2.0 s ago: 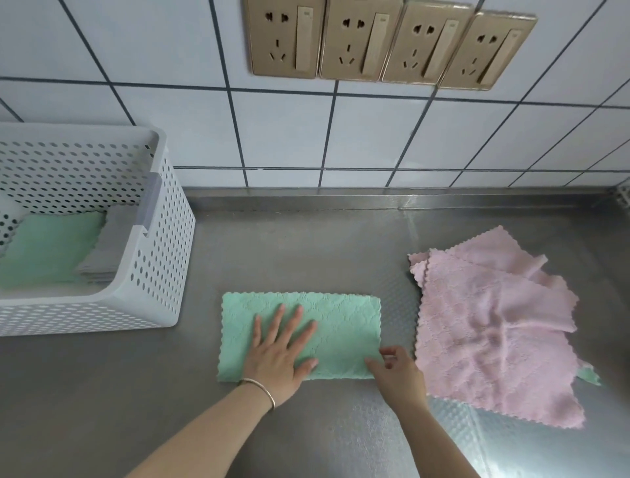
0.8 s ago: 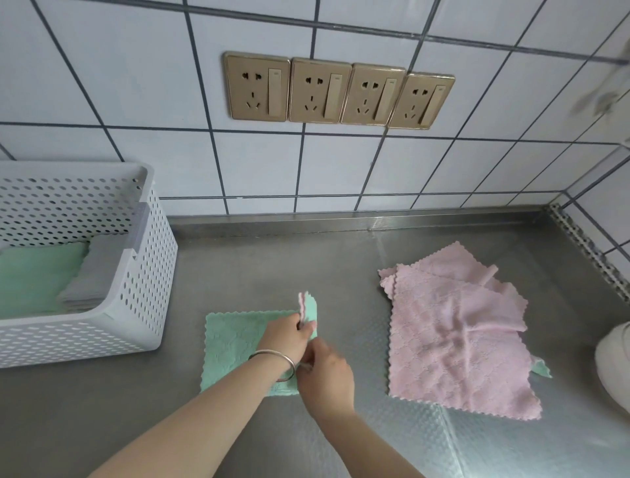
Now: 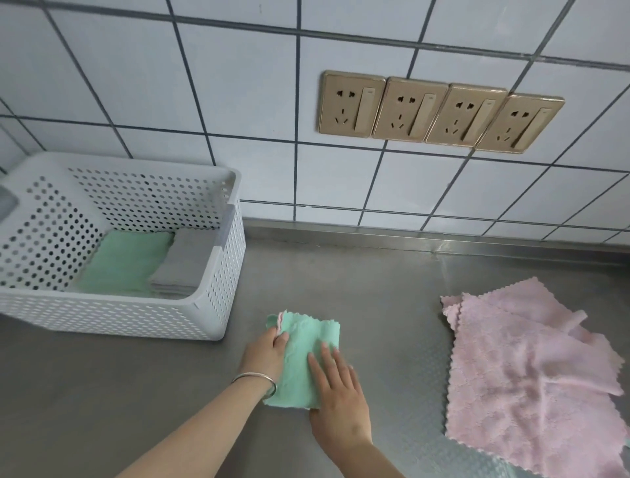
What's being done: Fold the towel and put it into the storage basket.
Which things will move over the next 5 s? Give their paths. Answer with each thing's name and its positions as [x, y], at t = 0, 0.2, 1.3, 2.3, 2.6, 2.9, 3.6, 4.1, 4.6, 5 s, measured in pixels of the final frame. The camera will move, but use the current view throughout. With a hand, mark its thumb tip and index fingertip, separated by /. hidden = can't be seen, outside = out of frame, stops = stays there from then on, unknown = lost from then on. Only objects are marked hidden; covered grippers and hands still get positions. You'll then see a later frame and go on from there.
green and pink towel: [303, 359] [299, 358] [296, 360] [294, 352] [139, 297] [56, 219] [119, 251] [137, 261] [127, 255] [127, 255]
left hand: [284, 331]/[283, 346] [278, 332]/[274, 344] [263, 331]/[261, 337] [227, 335]/[242, 350] [41, 271]/[77, 299] outside [76, 222]/[92, 213] [98, 235]/[110, 231] [136, 192]/[142, 193] [359, 342]/[366, 332]
right hand: [305, 437]/[311, 363] [307, 427]/[307, 359] [302, 378]/[308, 362] [322, 355]/[310, 342] [188, 287]/[173, 284] [96, 211]/[100, 214] [134, 251]/[143, 253] [158, 256]/[172, 259] [148, 188]/[156, 193] [364, 327]/[365, 336]

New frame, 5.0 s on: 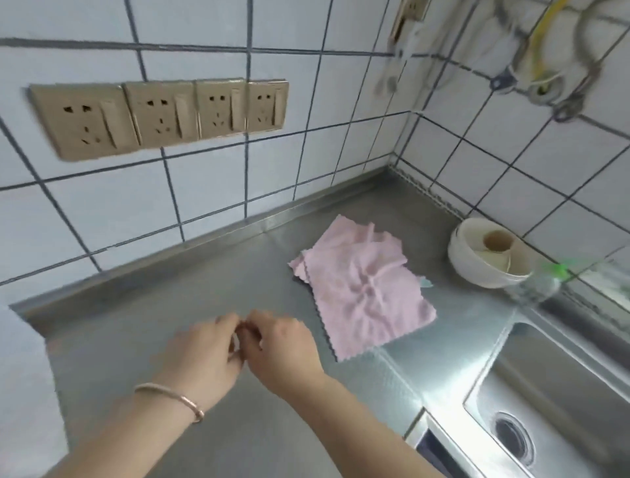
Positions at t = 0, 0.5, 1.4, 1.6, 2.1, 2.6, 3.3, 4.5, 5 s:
green and pink towel: [366, 294] [381, 291] [334, 239] [280, 244] [251, 392] [251, 403] [242, 389] [246, 400] [241, 393]
left hand: [243, 342]/[245, 330] [334, 331]/[335, 339] [263, 240]/[256, 239] [186, 249]/[167, 238] [194, 474]/outside [151, 428]/[149, 443] [210, 412]/[203, 410] outside [152, 425]/[159, 423]
right hand: [240, 326]/[246, 333] [426, 313]/[420, 307] [375, 196]/[381, 206] [341, 202]/[346, 211] [318, 369]/[329, 374] [299, 343]/[307, 338] [289, 369]/[284, 359] [327, 391]/[326, 392] [292, 330]/[297, 336]

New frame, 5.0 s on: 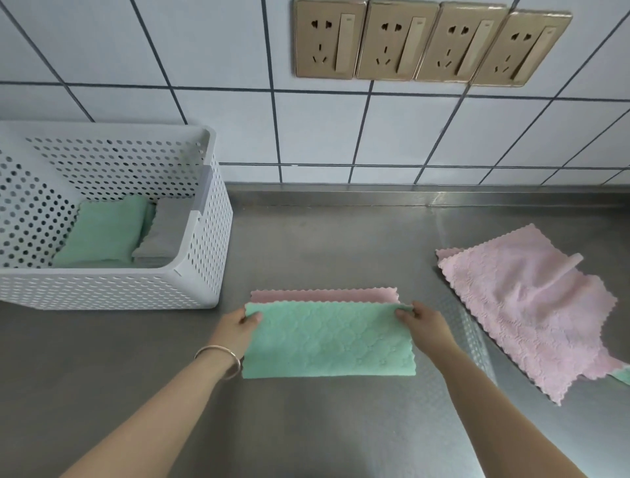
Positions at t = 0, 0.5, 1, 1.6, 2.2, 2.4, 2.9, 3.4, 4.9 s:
green and pink towel: [328, 337] [326, 328] [325, 326] [325, 326] [295, 319] [292, 325] [287, 327] [286, 326] [57, 176]
left hand: [259, 314]/[264, 316] [255, 297]/[252, 301] [261, 304]/[245, 302] [327, 351]/[328, 313] [305, 301]/[305, 319] [280, 299]/[284, 313] [261, 312]/[250, 289] [255, 315]/[239, 318] outside/[13, 171]
right hand: [399, 314]/[401, 323] [391, 295]/[394, 304] [387, 291]/[405, 298] [389, 342]/[398, 343] [306, 351]/[302, 343] [310, 376]/[308, 319] [308, 385]/[298, 327] [290, 350]/[299, 337] [108, 167]/[112, 177]

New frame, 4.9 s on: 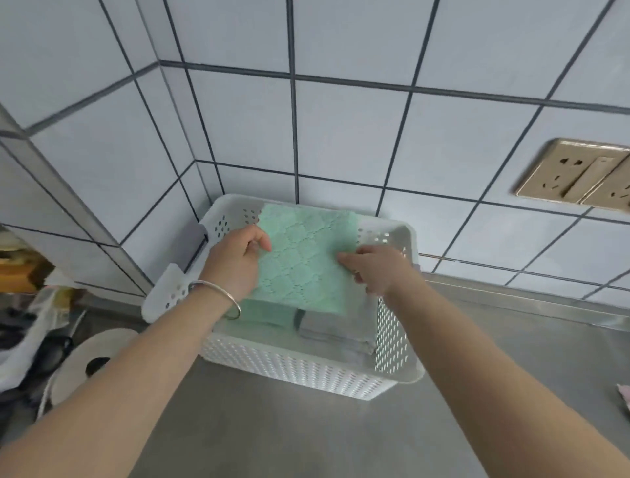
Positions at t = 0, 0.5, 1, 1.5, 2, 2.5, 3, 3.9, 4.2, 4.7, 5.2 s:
green and pink towel: [303, 258] [270, 284] stops
green and pink towel: outside outside outside outside outside outside outside outside [499, 474] [495, 466] [499, 469]
left hand: [252, 240]/[271, 249] [248, 277]/[245, 267] [248, 277]/[261, 264] [533, 344]/[547, 331] outside/[611, 415] outside [600, 244]/[620, 254] [424, 477]/outside [418, 379]/[412, 393] [409, 359]/[411, 372] [453, 475]/[423, 429]
right hand: [338, 254]/[348, 267] [297, 283]/[302, 287] [296, 280]/[300, 287] [549, 334]/[535, 324] outside outside outside outside [588, 432]/[579, 430] [584, 413]/[583, 415] outside/[541, 456]

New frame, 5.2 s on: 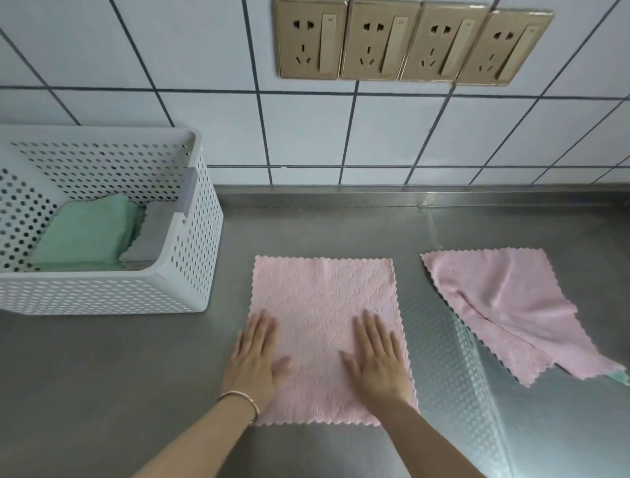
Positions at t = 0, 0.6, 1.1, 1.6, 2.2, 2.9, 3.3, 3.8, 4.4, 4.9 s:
green and pink towel: [325, 337] [325, 337] [326, 318] [326, 297] [328, 296] [320, 297] [299, 287] [297, 288] [290, 292] [284, 295]
left hand: [283, 352]/[267, 325] [282, 448]/[299, 389] [263, 358]/[256, 368] [260, 273]/[255, 270] [278, 282]/[258, 265] [344, 314]/[333, 277] [327, 263]/[329, 269] [278, 258]/[275, 264] [258, 266]/[255, 272] [254, 271]/[247, 270]
right hand: [347, 347]/[361, 319] [365, 424]/[349, 407] [414, 365]/[396, 361] [392, 278]/[392, 284] [383, 284]/[401, 280] [386, 320]/[388, 315] [325, 309]/[323, 300] [301, 326]/[290, 294] [303, 358]/[287, 302] [301, 357]/[286, 311]

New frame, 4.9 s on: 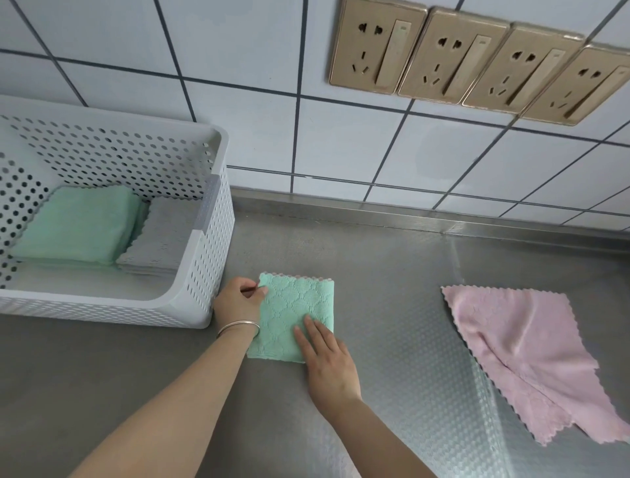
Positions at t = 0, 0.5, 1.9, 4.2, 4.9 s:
green and pink towel: [292, 316] [296, 319] [147, 179] hidden hidden
green and pink towel: [530, 353] [530, 353] [530, 353] [530, 353] [551, 372]
left hand: [263, 288]/[255, 286] [291, 327]/[282, 302] [46, 185]/[44, 174] [409, 358]/[411, 328] [465, 364]/[480, 356]
right hand: [306, 389]/[295, 337] [310, 346]/[315, 319] [223, 211]/[226, 244] [437, 348]/[426, 340] [487, 403]/[479, 385]

